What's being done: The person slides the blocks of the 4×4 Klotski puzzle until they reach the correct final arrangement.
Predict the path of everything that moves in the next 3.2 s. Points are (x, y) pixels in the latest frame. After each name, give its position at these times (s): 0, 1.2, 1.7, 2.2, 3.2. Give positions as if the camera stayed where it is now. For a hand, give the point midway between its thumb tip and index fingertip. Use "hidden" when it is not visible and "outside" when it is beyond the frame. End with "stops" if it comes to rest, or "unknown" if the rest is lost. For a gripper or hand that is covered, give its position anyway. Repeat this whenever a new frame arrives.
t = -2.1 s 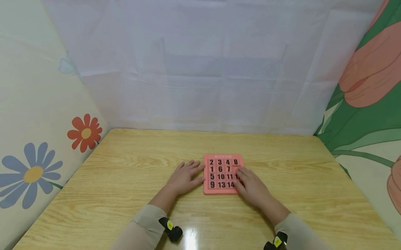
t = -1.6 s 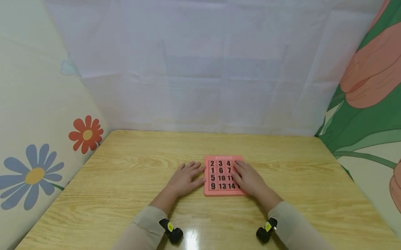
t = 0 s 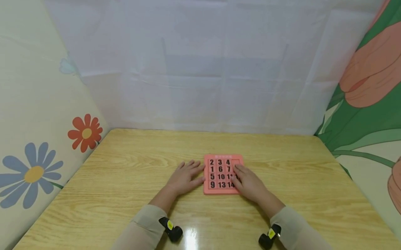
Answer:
right hand: (219, 171) (212, 167) (211, 167) (213, 167) (218, 166)

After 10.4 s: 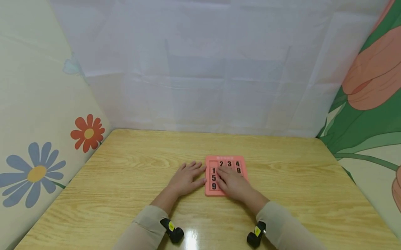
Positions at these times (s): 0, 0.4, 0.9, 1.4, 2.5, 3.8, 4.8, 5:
right hand: (203, 173) (201, 175) (200, 174) (200, 171) (200, 168) (201, 183) unknown

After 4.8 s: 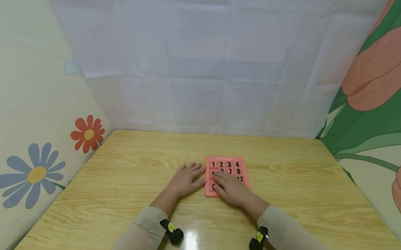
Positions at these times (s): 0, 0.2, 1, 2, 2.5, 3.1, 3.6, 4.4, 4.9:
pink number 9 tile: (214, 187) (214, 187) (214, 187) (214, 187) (214, 187) (214, 186) (213, 181) stops

